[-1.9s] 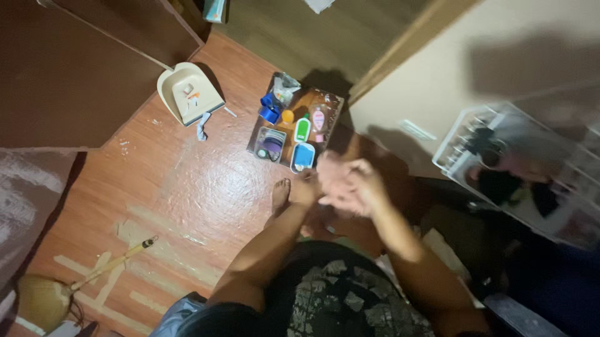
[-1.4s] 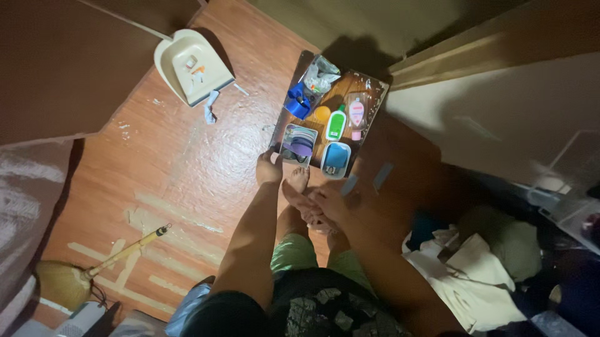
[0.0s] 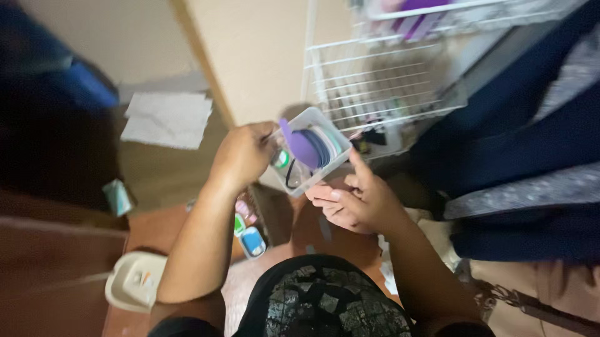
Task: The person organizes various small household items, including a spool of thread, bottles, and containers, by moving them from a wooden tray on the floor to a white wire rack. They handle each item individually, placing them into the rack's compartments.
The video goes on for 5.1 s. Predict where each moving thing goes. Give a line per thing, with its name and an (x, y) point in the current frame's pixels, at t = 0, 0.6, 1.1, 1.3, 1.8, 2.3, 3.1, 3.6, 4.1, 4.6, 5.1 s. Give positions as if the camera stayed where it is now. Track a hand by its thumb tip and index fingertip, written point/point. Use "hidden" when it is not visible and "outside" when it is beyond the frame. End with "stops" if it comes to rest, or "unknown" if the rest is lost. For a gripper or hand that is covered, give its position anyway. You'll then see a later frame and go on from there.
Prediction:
pink cloth: (336, 208) (405, 157) (394, 139) (392, 137) (386, 136) (383, 139) (277, 217) (283, 247) (276, 240) (350, 201) (426, 191)
clear square container with purple lids: (307, 151) (370, 80) (353, 83) (353, 86) (349, 82) (343, 81) hidden hidden hidden (344, 72) (344, 72)
white oval tub with blue contents: (252, 242) (252, 242) (252, 242) (252, 242) (252, 242) (252, 242) (252, 242) (257, 247) (258, 234) (318, 153) (404, 72)
left hand: (272, 144)/(279, 135) (335, 63)/(338, 51) (338, 57)/(334, 58) (335, 54)/(334, 54) (338, 62)/(334, 64) (330, 99)/(332, 97) (233, 230)/(231, 233) (256, 253)/(249, 252) (247, 231)/(247, 233) (300, 142)/(296, 139) (392, 50)/(394, 44)
right hand: (339, 194)/(351, 150) (394, 115)/(395, 88) (378, 104)/(377, 85) (375, 104)/(369, 87) (370, 101)/(365, 84) (369, 98)/(365, 85) (279, 195)/(274, 187) (286, 237)/(285, 237) (268, 227)/(268, 224) (359, 182)/(354, 158) (434, 164)/(428, 144)

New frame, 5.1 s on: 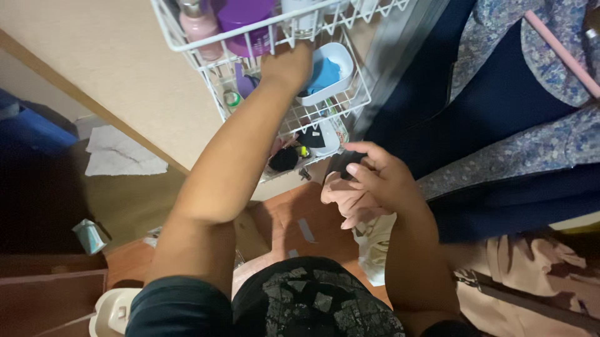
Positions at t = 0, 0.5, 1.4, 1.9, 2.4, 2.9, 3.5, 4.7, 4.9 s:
pink cloth: (349, 198) (347, 194) (237, 245) (245, 257) (240, 259) (240, 258) (247, 235) (326, 201) (339, 163)
white oval tub with blue contents: (324, 74) (317, 78) hidden hidden hidden hidden (311, 75) stops
white and green bottle with green cap: (210, 245) (210, 245) (210, 245) (210, 245) (216, 244) (219, 255) (211, 218) (277, 169) (266, 165)
clear bottle with pink cap: (208, 227) (208, 227) (208, 227) (208, 227) (210, 226) (212, 234) (225, 217) (294, 180) (283, 181)
left hand: (303, 54)/(306, 47) (298, 58)/(299, 54) (160, 257)/(157, 258) (219, 254)/(211, 254) (226, 248)/(215, 253) (224, 257)/(220, 255) (215, 224)/(211, 214) (302, 193)/(290, 172) (295, 185)/(282, 167)
right hand: (352, 170)/(346, 149) (342, 167)/(335, 152) (233, 240)/(231, 236) (232, 245)/(236, 237) (229, 239)/(235, 235) (233, 244)/(236, 243) (236, 213)/(242, 206) (295, 183)/(300, 168) (320, 117)/(320, 104)

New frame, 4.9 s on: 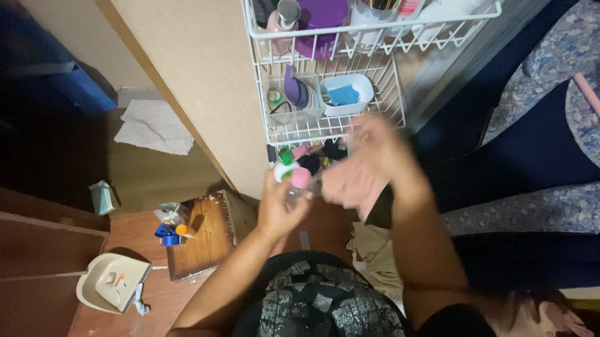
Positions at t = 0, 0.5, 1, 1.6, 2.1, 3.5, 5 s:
pink cloth: (354, 183) (366, 149) (376, 158) (357, 151) (350, 149) (365, 169) (262, 232)
white oval tub with blue contents: (346, 95) (343, 95) (347, 101) (321, 70) (339, 72) (356, 103) (225, 226)
white and green bottle with green cap: (285, 168) (270, 165) (263, 162) (275, 173) (257, 167) hidden (285, 116)
clear bottle with pink cap: (298, 187) (283, 181) (277, 177) (282, 194) (265, 185) (285, 119) (291, 120)
left hand: (308, 194)/(300, 174) (298, 186)/(287, 167) (296, 180)/(284, 164) (301, 204)/(291, 178) (281, 194)/(272, 172) (296, 134)/(279, 85) (210, 233)/(214, 228)
right hand: (346, 136)/(349, 123) (358, 112)/(362, 104) (366, 113)/(374, 109) (351, 88)/(351, 86) (367, 97)/(369, 94) (373, 123)/(376, 123) (250, 205)/(247, 200)

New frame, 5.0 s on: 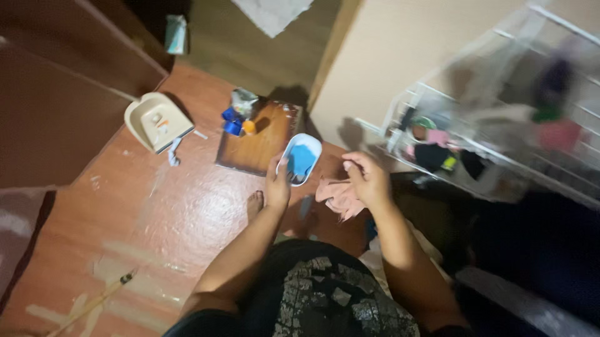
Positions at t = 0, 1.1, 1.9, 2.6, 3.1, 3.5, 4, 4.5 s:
pink cloth: (341, 197) (275, 125) (301, 135) (439, 315) (547, 215) (550, 208) (597, 211) outside
white oval tub with blue contents: (300, 159) (212, 156) (218, 125) (379, 186) (431, 203) (420, 195) (418, 191) (461, 202)
clear bin with blue cup and packets: (238, 111) (236, 105) (277, 86) (502, 252) outside outside outside outside
left hand: (284, 159)/(288, 153) (202, 159)/(204, 156) (204, 125)/(209, 119) (354, 179)/(374, 163) (410, 196)/(427, 173) (400, 186)/(417, 168) (399, 185)/(412, 165) (441, 194)/(452, 175)
right hand: (346, 163)/(345, 155) (259, 107)/(261, 103) (309, 108)/(318, 97) (508, 295)/(545, 284) outside outside outside outside

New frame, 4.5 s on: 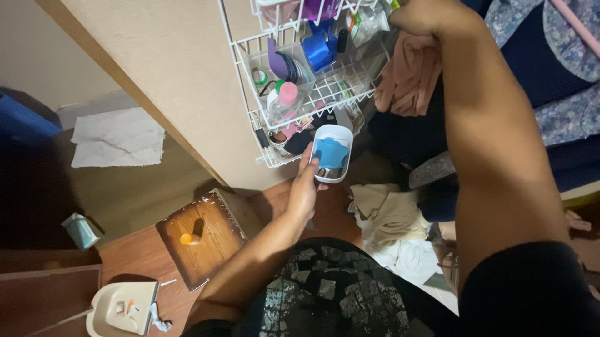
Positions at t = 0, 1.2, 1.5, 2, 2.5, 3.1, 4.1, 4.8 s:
pink cloth: (409, 75) (392, 91) (382, 104) (380, 102) (377, 99) (382, 105) (388, 126) (402, 121)
white oval tub with blue contents: (331, 154) (344, 145) (344, 137) (352, 135) (350, 143) (347, 147) (363, 71) (358, 71)
left hand: (314, 161)/(313, 144) (320, 148)/(325, 133) (320, 139)/(326, 125) (327, 135)/(333, 123) (326, 145)/(332, 133) (324, 146)/(330, 137) (337, 60)/(336, 55) (361, 94)/(341, 51)
right hand: (398, 21)/(405, 10) (392, 35)/(386, 37) (351, 57)/(347, 57) (348, 62)/(341, 59) (344, 64)/(340, 63) (348, 66)/(344, 47) (369, 95)/(374, 75) (365, 91)/(365, 83)

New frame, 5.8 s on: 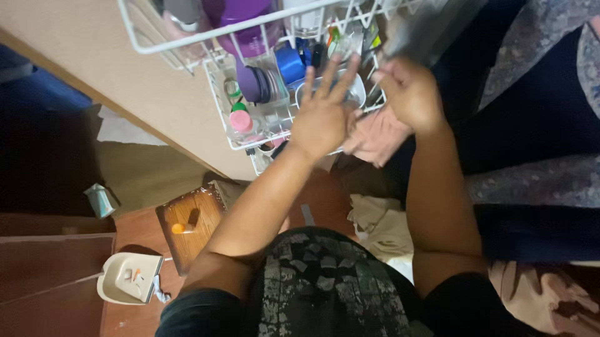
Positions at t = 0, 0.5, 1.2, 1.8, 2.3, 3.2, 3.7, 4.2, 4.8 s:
pink cloth: (377, 136) (374, 144) (390, 141) (278, 199) (248, 232) (232, 236) (296, 218) (331, 186) (332, 183)
white oval tub with blue contents: (334, 91) (340, 95) (345, 98) stops
small bottle with orange cap: (179, 228) (179, 228) (179, 228) (179, 228) (179, 228) (189, 220) (232, 220) hidden hidden
left hand: (354, 122)/(351, 116) (357, 124)/(361, 114) (360, 144)/(372, 124) (282, 185)/(293, 185) (221, 238)/(215, 237) (204, 218)/(197, 219) (261, 227)/(242, 194) (295, 125)/(300, 86) (300, 124)/(304, 90)
right hand: (371, 77)/(374, 76) (367, 94)/(380, 84) (383, 82)/(399, 68) (281, 218)/(279, 187) (252, 224)/(253, 219) (238, 223)/(236, 219) (302, 191)/(300, 179) (351, 162)/(347, 151) (344, 164)/(340, 155)

